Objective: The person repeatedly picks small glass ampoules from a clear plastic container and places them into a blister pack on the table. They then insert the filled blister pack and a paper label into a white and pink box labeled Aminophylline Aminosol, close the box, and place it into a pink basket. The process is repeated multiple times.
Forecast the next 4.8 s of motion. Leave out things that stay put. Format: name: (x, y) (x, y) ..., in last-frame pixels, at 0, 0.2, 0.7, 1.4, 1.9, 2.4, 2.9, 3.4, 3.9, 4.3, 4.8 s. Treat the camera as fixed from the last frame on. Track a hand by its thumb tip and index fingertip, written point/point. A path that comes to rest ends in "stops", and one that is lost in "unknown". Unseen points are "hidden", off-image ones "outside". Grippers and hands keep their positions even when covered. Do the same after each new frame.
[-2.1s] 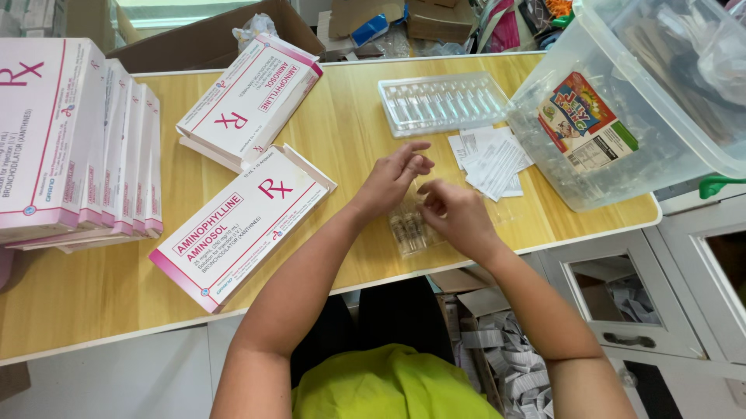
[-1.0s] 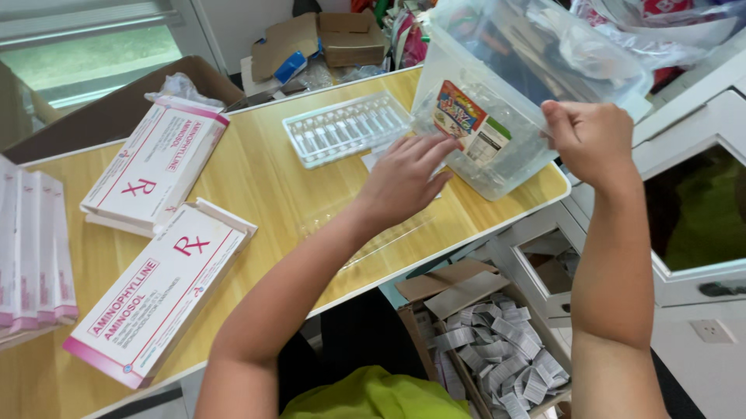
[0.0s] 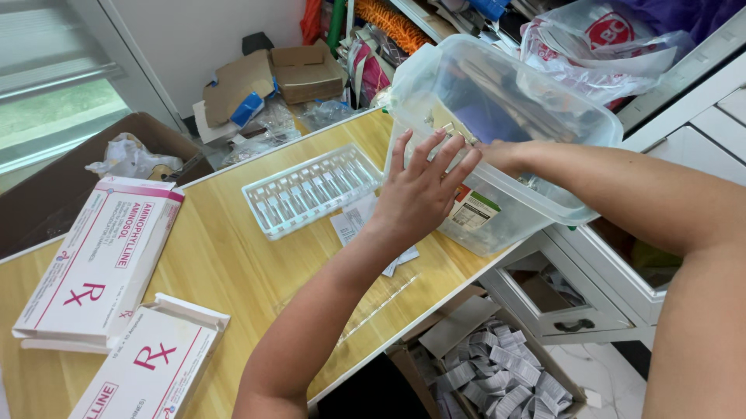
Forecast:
small bunch of glass ampoules: hidden hidden hidden (476, 106) (365, 215) (301, 284) (326, 298) (333, 316) hidden hidden hidden
left hand: (454, 184)/(475, 151) (448, 186)/(474, 155) (435, 199)/(466, 160) (441, 191)/(454, 138) (357, 234)/(353, 214) (303, 282)/(297, 266) (341, 302)/(314, 263) (315, 307)/(298, 276) (362, 257)/(355, 229) (441, 172)/(452, 145) (442, 183)/(449, 154)
right hand: (464, 182)/(456, 148) (459, 183)/(440, 158) (469, 182)/(466, 178) (475, 84)/(473, 84) (371, 188)/(368, 171) (321, 291)/(309, 269) (326, 289)/(317, 251) (331, 307)/(324, 284) (454, 100)/(454, 90) (435, 175)/(427, 171) (430, 175)/(424, 172)

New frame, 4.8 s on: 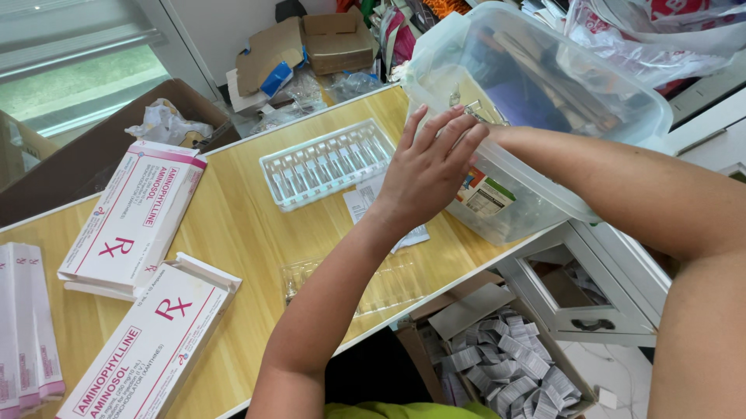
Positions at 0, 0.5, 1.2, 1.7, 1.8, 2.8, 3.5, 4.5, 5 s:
small bunch of glass ampoules: hidden hidden (425, 168) (317, 245) (321, 247) (369, 260) (368, 276) hidden hidden
left hand: (470, 160)/(480, 128) (468, 158)/(476, 124) (430, 199)/(418, 175) (318, 250)/(316, 235) (322, 252)/(319, 239) (377, 276)/(356, 236) (374, 290)/(356, 253) (509, 136)/(494, 142) (519, 146)/(498, 153)
right hand: (462, 151)/(457, 148) (464, 108)/(455, 100) (456, 155)/(453, 146) (393, 275)/(392, 264) (378, 288)/(372, 279) (378, 253)/(381, 220) (378, 267)/(368, 242) (502, 127)/(508, 114) (492, 150)/(494, 141)

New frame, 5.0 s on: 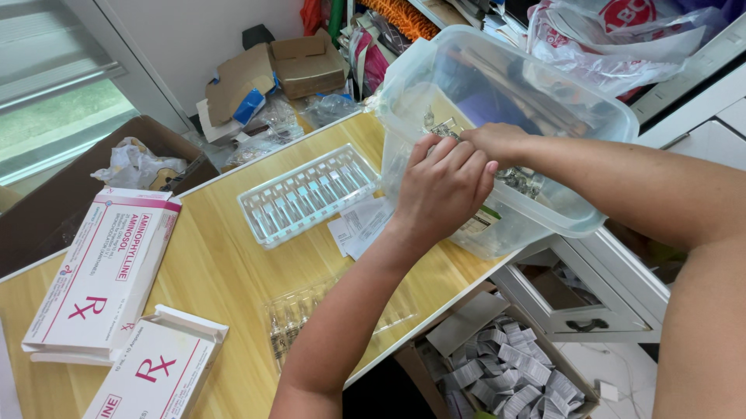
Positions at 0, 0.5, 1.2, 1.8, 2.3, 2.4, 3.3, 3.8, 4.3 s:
small bunch of glass ampoules: hidden hidden (409, 172) (321, 273) (376, 287) (385, 281) (381, 290) stops
left hand: (494, 163)/(475, 171) (491, 160)/(473, 169) (424, 170)/(399, 144) (332, 278)/(325, 263) (381, 297)/(348, 249) (388, 309)/(343, 256) (387, 308)/(380, 285) (395, 318)/(390, 293) (395, 306)/(391, 284)
right hand: (469, 161)/(470, 152) (474, 159)/(473, 152) (416, 175)/(395, 144) (368, 275)/(355, 252) (367, 271)/(357, 247) (372, 264)/(366, 242) (468, 95)/(458, 88) (454, 178)/(450, 175) (504, 48)/(504, 41)

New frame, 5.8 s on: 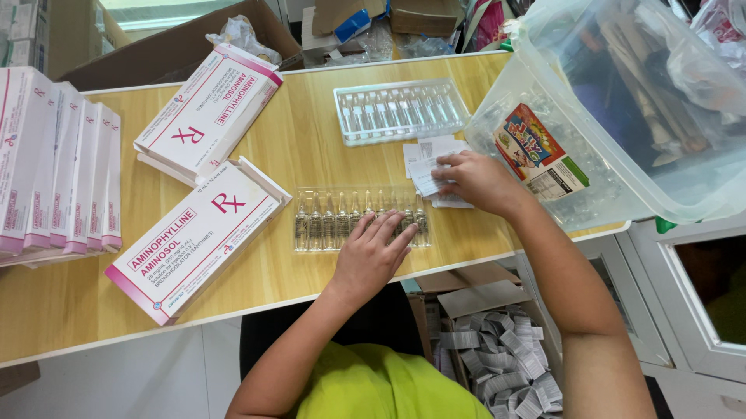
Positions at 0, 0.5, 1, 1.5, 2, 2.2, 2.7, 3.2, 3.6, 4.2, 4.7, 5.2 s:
white and pink Aminophylline box: (197, 241) (197, 241) (197, 241) (197, 241) (197, 241) (197, 241) (197, 241) (197, 241) (197, 241) (197, 241) (191, 235) (213, 249)
clear blister tray: (360, 219) (360, 219) (360, 219) (360, 219) (360, 219) (360, 219) (360, 219) (360, 219) (360, 219) (360, 219) (339, 225) (353, 198)
folded paper leaflet: (441, 172) (440, 167) (423, 161) (384, 173) (380, 175) (381, 174) (391, 161) (383, 170) (388, 154) (366, 201) (336, 225) (352, 196)
left hand: (407, 247)/(412, 225) (401, 243)/(401, 220) (406, 173)/(388, 132) (386, 171)/(366, 145) (386, 176)/(367, 153) (384, 172)/(366, 154) (372, 164)/(359, 154) (378, 172)/(358, 149) (356, 156)/(351, 150) (330, 176)/(322, 159) (272, 242)/(258, 187) (287, 256)/(312, 230)
right hand: (443, 190)/(435, 175) (443, 186)/(447, 184) (436, 134)/(442, 133) (397, 162)/(396, 151) (388, 203)/(377, 172) (386, 198)/(377, 173) (416, 156)/(406, 160) (402, 165)/(393, 167) (426, 144)/(412, 149) (379, 198)/(370, 190) (359, 266)/(327, 223) (368, 229)/(344, 195)

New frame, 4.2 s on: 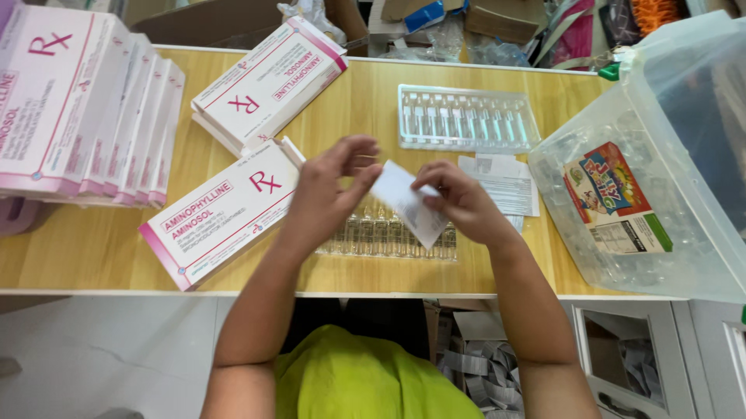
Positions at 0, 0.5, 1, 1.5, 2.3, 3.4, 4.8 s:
white and pink Aminophylline box: (227, 214) (230, 199) (249, 218) (267, 231) (254, 236) (248, 244) (274, 236)
clear blister tray: (386, 230) (378, 222) (400, 198) (399, 200) (395, 228) (387, 235) (387, 227)
folded paper leaflet: (409, 203) (372, 218) (395, 192) (394, 191) (388, 227) (381, 233) (380, 220)
left hand: (378, 170)/(373, 150) (304, 221)/(301, 163) (316, 239)/(345, 217) (327, 259)/(353, 249) (313, 269)/(330, 229) (313, 277)/(311, 213) (340, 268)/(345, 205)
right hand: (421, 201)/(413, 191) (385, 265)/(362, 215) (402, 230)/(385, 190) (400, 228)/(383, 189) (408, 258)/(375, 230) (404, 264)/(368, 236) (410, 204)/(423, 174)

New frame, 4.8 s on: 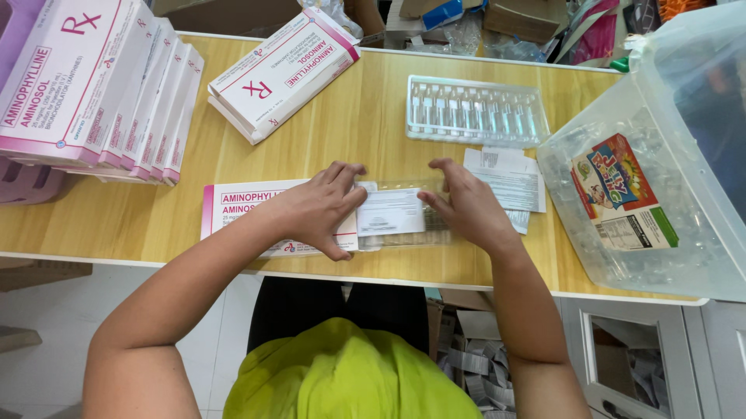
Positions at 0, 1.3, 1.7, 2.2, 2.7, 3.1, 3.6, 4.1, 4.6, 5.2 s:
white and pink Aminophylline box: (283, 219) (343, 171) (362, 156) (356, 169) (354, 161) (354, 159) (352, 166) (354, 167) (384, 142) (97, 58)
left hand: (347, 256)/(355, 195) (395, 213)/(366, 138) (409, 190)/(339, 132) (421, 200)/(341, 138) (419, 183)/(367, 141) (421, 178)/(372, 140) (414, 187)/(349, 147) (410, 205)/(320, 134) (387, 216)/(341, 129) (147, 110)/(72, 44)
right hand: (420, 197)/(434, 168) (438, 204)/(434, 159) (445, 191)/(440, 132) (396, 185)/(372, 157) (404, 181)/(381, 166) (412, 173)/(387, 158) (399, 182)/(366, 163) (402, 205)/(366, 159) (413, 142)/(442, 109) (345, 138)/(351, 98)

